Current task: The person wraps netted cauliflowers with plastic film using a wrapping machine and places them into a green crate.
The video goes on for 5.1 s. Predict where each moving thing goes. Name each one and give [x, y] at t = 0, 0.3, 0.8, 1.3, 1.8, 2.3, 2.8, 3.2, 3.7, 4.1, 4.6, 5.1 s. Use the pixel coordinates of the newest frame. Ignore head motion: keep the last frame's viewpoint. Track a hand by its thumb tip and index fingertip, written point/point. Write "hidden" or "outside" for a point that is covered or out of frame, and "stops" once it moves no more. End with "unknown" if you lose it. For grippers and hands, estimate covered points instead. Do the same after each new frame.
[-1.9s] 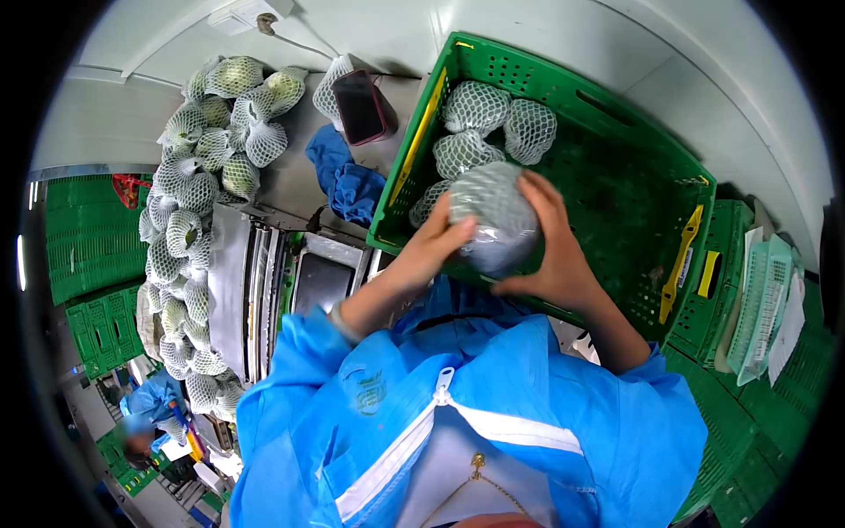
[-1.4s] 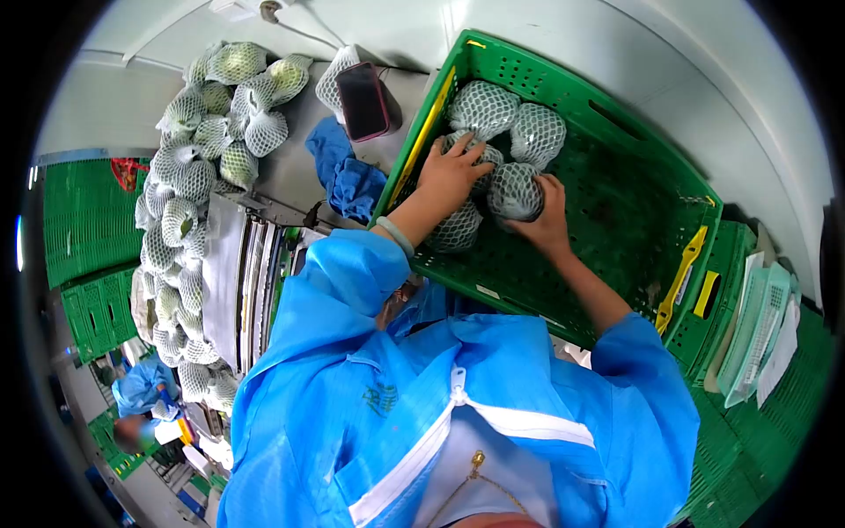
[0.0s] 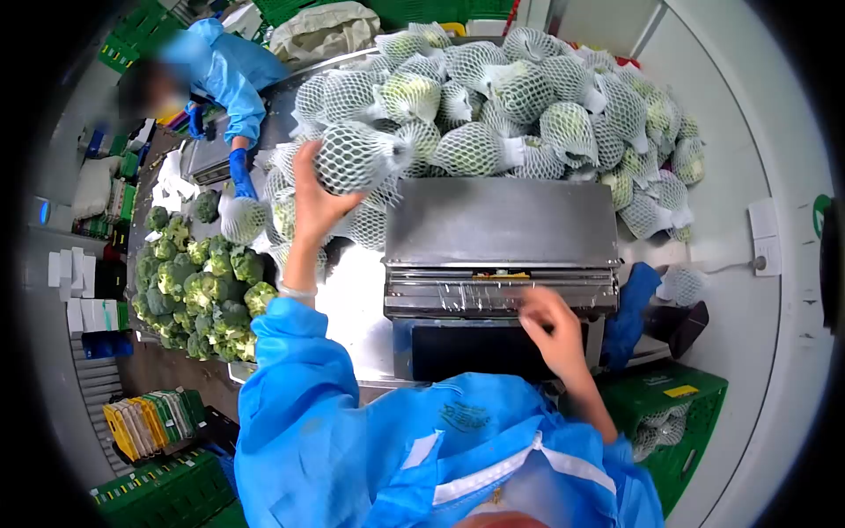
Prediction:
cauliflower in white foam net: [357, 156] [525, 203] [520, 235] [520, 235] [522, 229] [526, 315] [520, 364] [509, 361] [505, 461] [567, 490] [660, 493] [635, 474]
clear plastic wrapping film: [488, 296] [488, 296] [511, 293] [521, 319] [515, 265] [558, 304] [547, 362] [505, 289] stops
left hand: [364, 191]/[320, 143] [516, 259]/[487, 211] [420, 256]/[418, 250] [438, 321]/[432, 322] [505, 232]/[489, 203] [505, 309]/[508, 302] [459, 355]/[459, 371] [488, 344]/[485, 338] [556, 411]/[542, 413] [597, 459]/[597, 444] [672, 479]/[665, 462] [625, 427]/[632, 434]
right hand: [525, 322]/[528, 300] [524, 250]/[533, 202] [604, 291]/[619, 273] [612, 328]/[617, 334] [557, 205]/[559, 208] [576, 337]/[570, 321] [576, 361]/[566, 377] [542, 350]/[542, 354] [533, 448]/[525, 439] [609, 486]/[608, 472] [647, 512]/[670, 488] [623, 481]/[646, 460]

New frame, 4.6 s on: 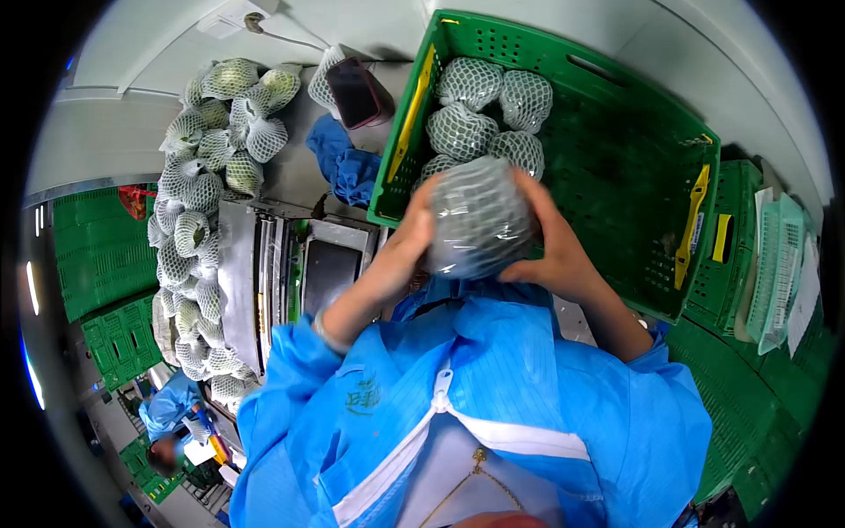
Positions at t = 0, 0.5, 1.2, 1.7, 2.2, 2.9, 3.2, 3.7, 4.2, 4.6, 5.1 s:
cauliflower in white foam net: [481, 218] [510, 208] [495, 216] stops
cauliflower in white foam net: hidden hidden hidden [246, 407] [202, 365] [217, 309] [217, 309] [231, 293] [260, 331] [318, 320] [340, 320]
clear plastic wrapping film: [293, 296] [293, 296] [293, 296] [293, 296] [293, 296] [294, 294] [275, 311] [276, 283] [276, 288] [325, 339] [295, 296]
left hand: [424, 209]/[448, 182] [446, 200]/[473, 183] [290, 255]/[274, 235] [248, 395]/[236, 418] [217, 367]/[191, 370] [268, 353]/[271, 361] [245, 375]/[250, 380] [219, 310]/[221, 305] [236, 345]/[259, 332] [303, 359]/[317, 354] [323, 338]/[319, 341]
right hand: [504, 260]/[520, 167] [515, 230]/[506, 174] [494, 148]/[495, 136] [291, 337]/[285, 337] [237, 331]/[218, 326] [265, 255]/[266, 242] [237, 277]/[245, 276] [216, 270]/[224, 261] [242, 327]/[255, 317] [307, 297]/[324, 296] [326, 298]/[328, 293]

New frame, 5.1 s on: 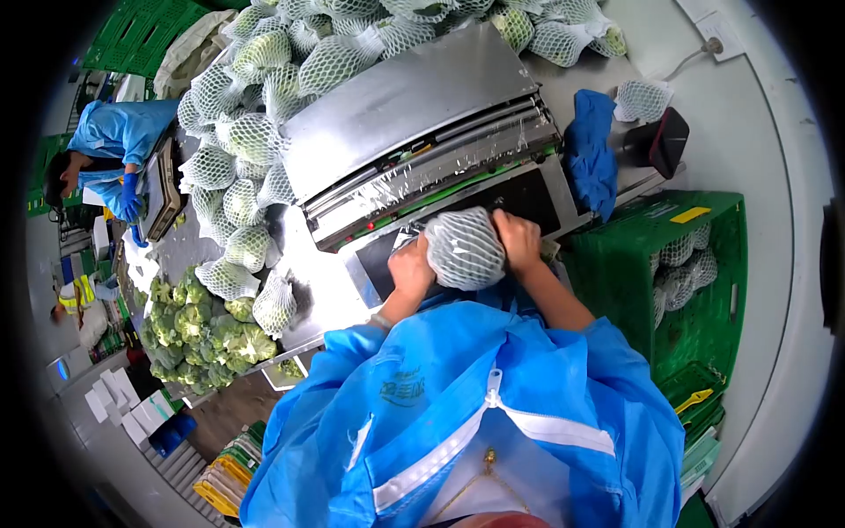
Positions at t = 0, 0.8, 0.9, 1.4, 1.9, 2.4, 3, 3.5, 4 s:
cauliflower in white foam net: [465, 247] [547, 385] [568, 379] [730, 340] [700, 287] hidden hidden hidden hidden
cauliflower in white foam net: [275, 304] [275, 304] [275, 304] [275, 304] [275, 304] [273, 309] [238, 214] [399, 106] [399, 106]
left hand: [433, 245]/[425, 245] [588, 321]/[590, 310] [610, 326]/[611, 311] [721, 356]/[724, 309] [640, 277]/[642, 265] [288, 298]/[246, 298] [272, 238]/[231, 210] [377, 153]/[359, 95] [359, 203]/[355, 217]
right hand: [494, 223]/[500, 221] [595, 363]/[596, 342] [612, 364]/[601, 338] [721, 360]/[739, 336] [690, 292]/[708, 300] [704, 242]/[719, 229] [412, 187]/[389, 157] [488, 117]/[467, 65] [520, 137]/[525, 143]

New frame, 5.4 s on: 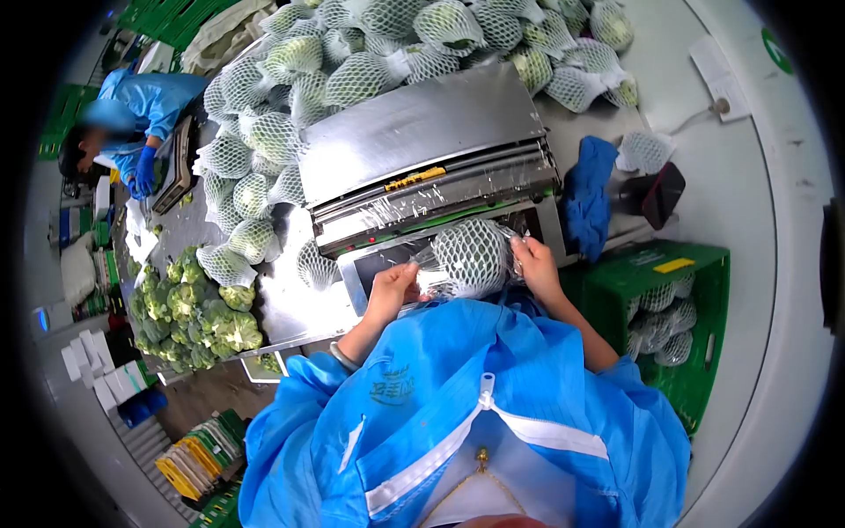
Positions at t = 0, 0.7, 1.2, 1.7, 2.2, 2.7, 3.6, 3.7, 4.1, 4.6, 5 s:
cauliflower in white foam net: [470, 257] [475, 334] [514, 376] [644, 359] [632, 354] [665, 353] hidden hidden hidden hidden hidden
cauliflower in white foam net: [318, 263] [318, 263] [318, 263] [318, 263] [318, 263] [318, 263] [317, 171] [353, 134] [414, 123] stops
clear plastic wrapping film: [429, 268] [437, 197] [437, 197] [437, 197] [437, 197] [437, 197] [437, 197] [437, 197] [437, 197] [446, 201] [428, 138]
left hand: [414, 263]/[423, 280] [474, 293]/[476, 287] [572, 336]/[565, 341] [662, 396]/[669, 348] [644, 359]/[661, 351] [403, 218]/[395, 200] [302, 202]/[311, 173] [338, 177]/[316, 136] [369, 168]/[348, 133] [367, 215]/[364, 225] [352, 92]/[354, 103]
right hand: [512, 238]/[517, 258] [477, 310]/[467, 300] [578, 374]/[579, 357] [661, 402]/[679, 381] [647, 356]/[667, 360] [657, 326]/[675, 316] [326, 235]/[340, 153] [357, 167]/[380, 99] [467, 133]/[481, 89] [522, 178]/[528, 186] [463, 68]/[469, 71]

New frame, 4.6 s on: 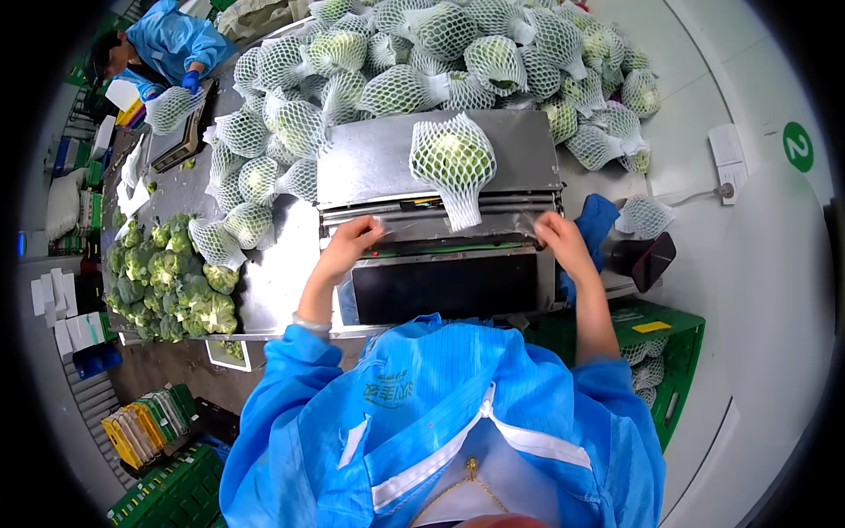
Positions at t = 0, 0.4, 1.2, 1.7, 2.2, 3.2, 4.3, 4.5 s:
cauliflower in white foam net: [452, 158] [452, 158] [457, 289] [465, 302] [469, 327] [586, 436] [592, 429] [596, 435]
clear plastic wrapping film: [458, 232] [454, 171] [505, 249] [496, 294] [442, 219] stops
left hand: [382, 231]/[377, 240] [396, 105]/[394, 117] [430, 253]/[443, 278] [398, 279]/[402, 301] [467, 307]/[461, 303] [589, 405]/[569, 396] [582, 424]/[597, 424] [617, 409]/[637, 405]
right hand: [535, 227]/[539, 235] [507, 111]/[511, 114] [488, 294]/[499, 306] [525, 291]/[521, 309] [489, 315]/[477, 302] [587, 478]/[619, 440] [573, 439]/[600, 429] [597, 440]/[610, 433]

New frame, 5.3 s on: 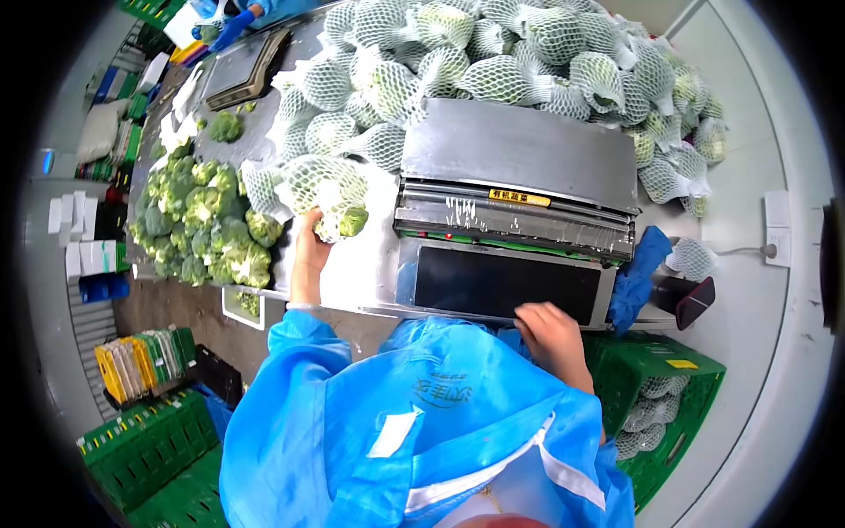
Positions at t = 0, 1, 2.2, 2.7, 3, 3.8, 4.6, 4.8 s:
cauliflower in white foam net: [323, 195] [541, 152] [541, 190] [519, 306] [524, 298] [516, 303] [514, 312] [522, 371]
clear plastic wrapping film: [508, 220] [522, 227] [530, 225] [576, 262] [574, 264] [583, 294] [547, 238] [547, 238]
left hand: [316, 210]/[325, 200] [470, 212]/[459, 212] [536, 184]/[527, 141] [513, 335]/[508, 254] [521, 270]/[517, 264] [473, 339]/[470, 342] [519, 308]/[511, 304] [544, 343]/[541, 336]
right hand: [519, 324]/[522, 311] [596, 233]/[607, 235] [583, 198]/[580, 186] [567, 338]/[566, 299] [576, 329]/[574, 297] [559, 320]/[552, 332] [538, 297]/[540, 289] [523, 337]/[514, 335]

